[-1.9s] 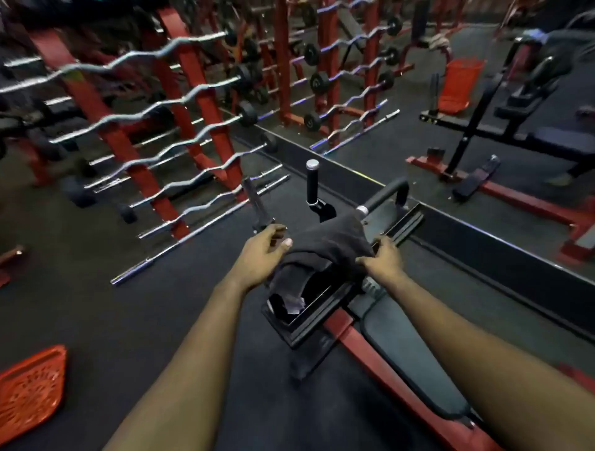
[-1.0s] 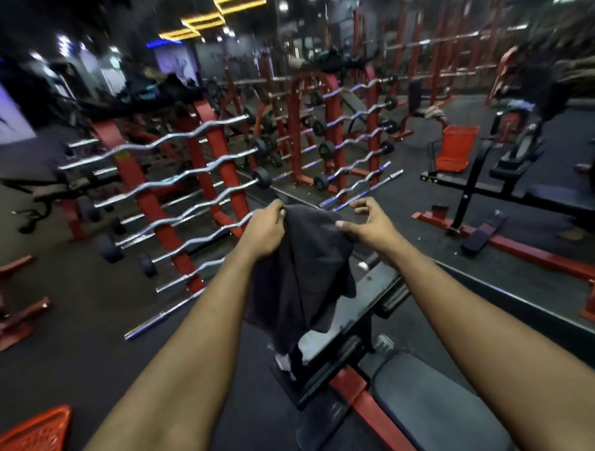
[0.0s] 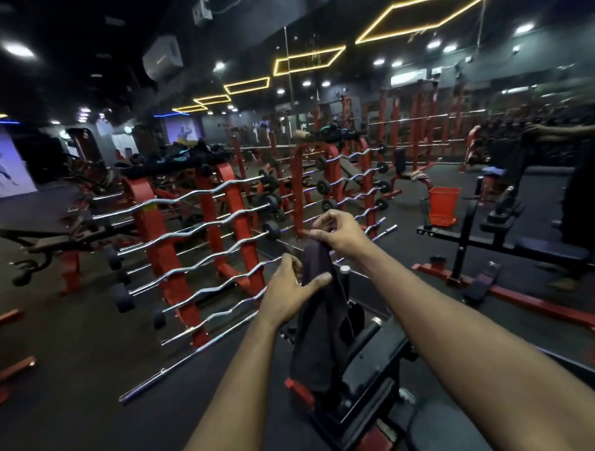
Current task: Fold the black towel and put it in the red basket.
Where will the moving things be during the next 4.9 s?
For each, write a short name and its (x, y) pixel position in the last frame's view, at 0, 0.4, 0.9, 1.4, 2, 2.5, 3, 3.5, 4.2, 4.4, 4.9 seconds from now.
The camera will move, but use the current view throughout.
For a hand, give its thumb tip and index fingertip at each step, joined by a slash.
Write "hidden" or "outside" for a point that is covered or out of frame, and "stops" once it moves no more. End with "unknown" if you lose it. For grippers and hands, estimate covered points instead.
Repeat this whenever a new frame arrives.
black towel: (319, 321) (309, 306) (297, 322) (291, 302) (263, 353) (275, 325) (258, 339) (248, 212) (283, 334) (252, 321) (67, 357)
left hand: (329, 274)/(304, 271) (288, 255)/(298, 239) (218, 261)/(231, 245) (165, 258)/(162, 261) (253, 236)/(253, 231) (254, 234)/(256, 222) (183, 256)/(193, 247) (208, 173)/(149, 152) (231, 313)/(238, 291) (207, 303)/(208, 292) outside
right hand: (309, 235)/(316, 230) (318, 250)/(316, 225) (352, 241)/(351, 236) (384, 212)/(390, 216) (271, 242)/(261, 241) (258, 245)/(271, 242) (304, 261)/(315, 258) (292, 179)/(319, 153) (307, 282)/(303, 271) (292, 290)/(292, 280) (120, 274)/(127, 276)

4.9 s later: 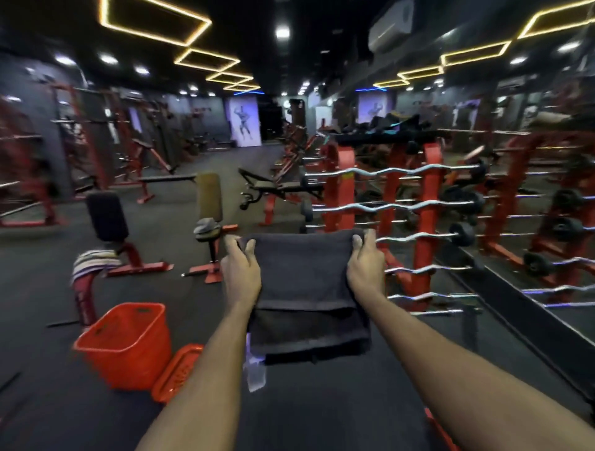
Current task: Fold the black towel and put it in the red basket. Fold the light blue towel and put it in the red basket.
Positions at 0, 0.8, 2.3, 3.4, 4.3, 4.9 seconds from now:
black towel: (305, 296) (89, 269) (105, 309) hidden hidden hidden
left hand: (249, 242)/(242, 242) (40, 249)/(38, 256) (88, 303)/(91, 301) outside outside outside
right hand: (358, 238)/(360, 241) (127, 238)/(130, 240) (116, 304)/(120, 301) outside outside outside

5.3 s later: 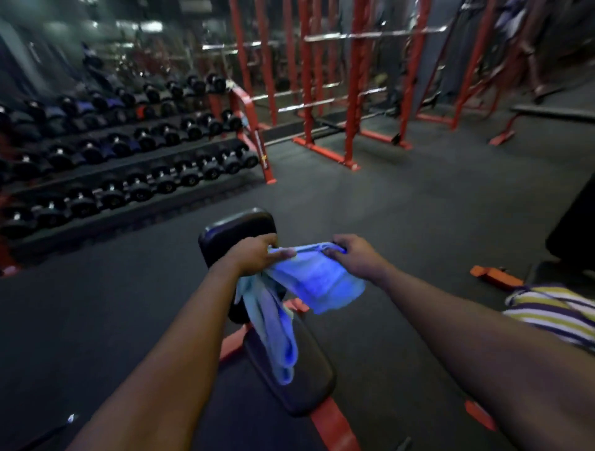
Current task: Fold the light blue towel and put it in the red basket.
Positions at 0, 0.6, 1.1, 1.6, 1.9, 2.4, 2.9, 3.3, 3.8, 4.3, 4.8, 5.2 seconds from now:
light blue towel: (293, 288) (376, 267) (374, 275) (404, 271) (381, 263) (377, 290) (343, 278) (392, 283) (411, 329) (419, 313) (424, 341) (567, 358)
left hand: (298, 252)/(273, 256) (341, 214)/(332, 213) (391, 242)/(382, 215) (405, 207)/(401, 202) (346, 228)/(336, 222) (369, 220)/(362, 205) (289, 215)/(293, 189) (297, 213)/(288, 223) (286, 249)/(285, 238) (297, 212)/(277, 215) (283, 244)/(281, 250) (382, 259)/(376, 268)
right hand: (325, 251)/(339, 257) (415, 171)/(433, 185) (452, 193)/(453, 194) (438, 244)/(436, 214) (448, 220)/(443, 218) (421, 204)/(421, 206) (497, 204)/(486, 200) (588, 209)/(585, 201) outside outside (594, 211)/(592, 221) (502, 175)/(514, 182)

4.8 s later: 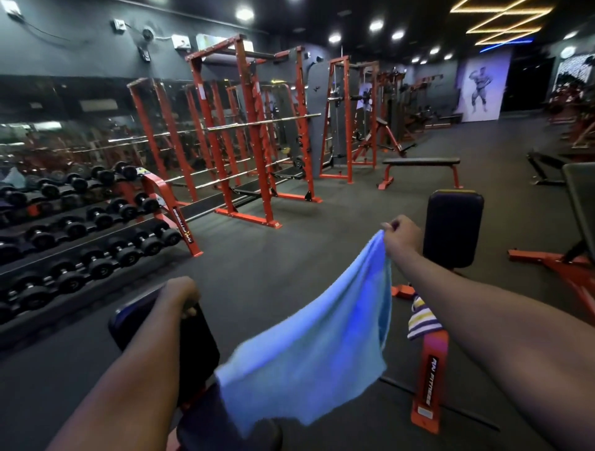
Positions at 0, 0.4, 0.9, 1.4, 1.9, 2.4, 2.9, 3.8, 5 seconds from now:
light blue towel: (316, 349) (388, 322) (311, 309) (328, 348) (433, 363) (392, 354) (363, 341) (386, 329) (383, 320)
left hand: (187, 300)/(187, 306) (272, 292)/(271, 300) (270, 314)/(272, 322) (260, 298)/(248, 304) (286, 289)/(280, 287) (377, 327)/(376, 317) (343, 267)/(337, 258) (301, 252)/(302, 260) (302, 231)/(300, 231)
right hand: (385, 225)/(387, 231) (322, 213)/(328, 217) (371, 159)/(368, 165) (391, 225)/(394, 227) (382, 250)/(378, 249) (410, 256)/(415, 253) (372, 249)/(376, 238) (460, 227)/(456, 229) (453, 236)/(459, 237)

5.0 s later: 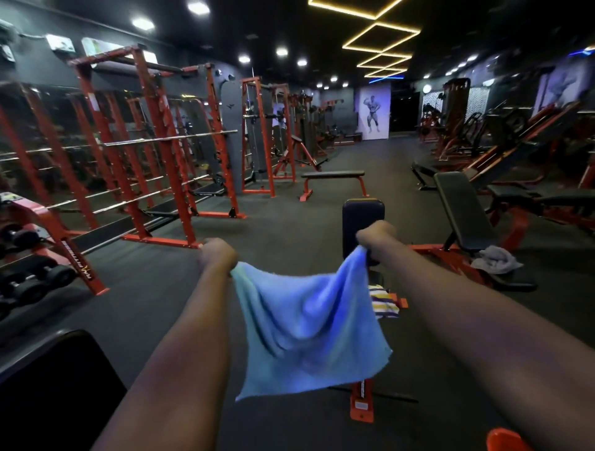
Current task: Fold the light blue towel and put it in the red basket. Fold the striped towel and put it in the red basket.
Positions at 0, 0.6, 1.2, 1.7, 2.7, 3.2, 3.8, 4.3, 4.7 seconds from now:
light blue towel: (311, 327) (300, 340) (305, 315) (320, 279) (453, 331) outside outside outside outside
left hand: (223, 252)/(220, 251) (281, 238)/(280, 223) (252, 257)/(249, 262) (286, 261)/(272, 238) (420, 284)/(417, 275) (545, 368)/(545, 368) outside/(535, 440) (492, 375)/(481, 373) (399, 299)/(399, 302)
right hand: (361, 240)/(366, 240) (298, 243)/(300, 240) (358, 247)/(352, 247) (337, 254)/(335, 252) (530, 321)/(541, 319) outside outside (550, 401)/(547, 403) (436, 317)/(437, 319)

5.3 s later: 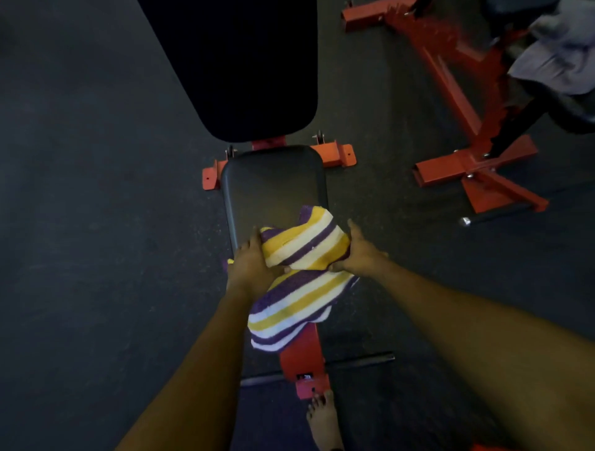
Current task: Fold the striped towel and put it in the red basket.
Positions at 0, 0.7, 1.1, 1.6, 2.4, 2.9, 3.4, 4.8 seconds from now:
purple, yellow and white striped towel: (296, 277) (524, 237) hidden hidden hidden hidden hidden hidden
left hand: (289, 266)/(258, 229) (479, 170)/(464, 131) unknown
right hand: (327, 268)/(349, 221) outside unknown

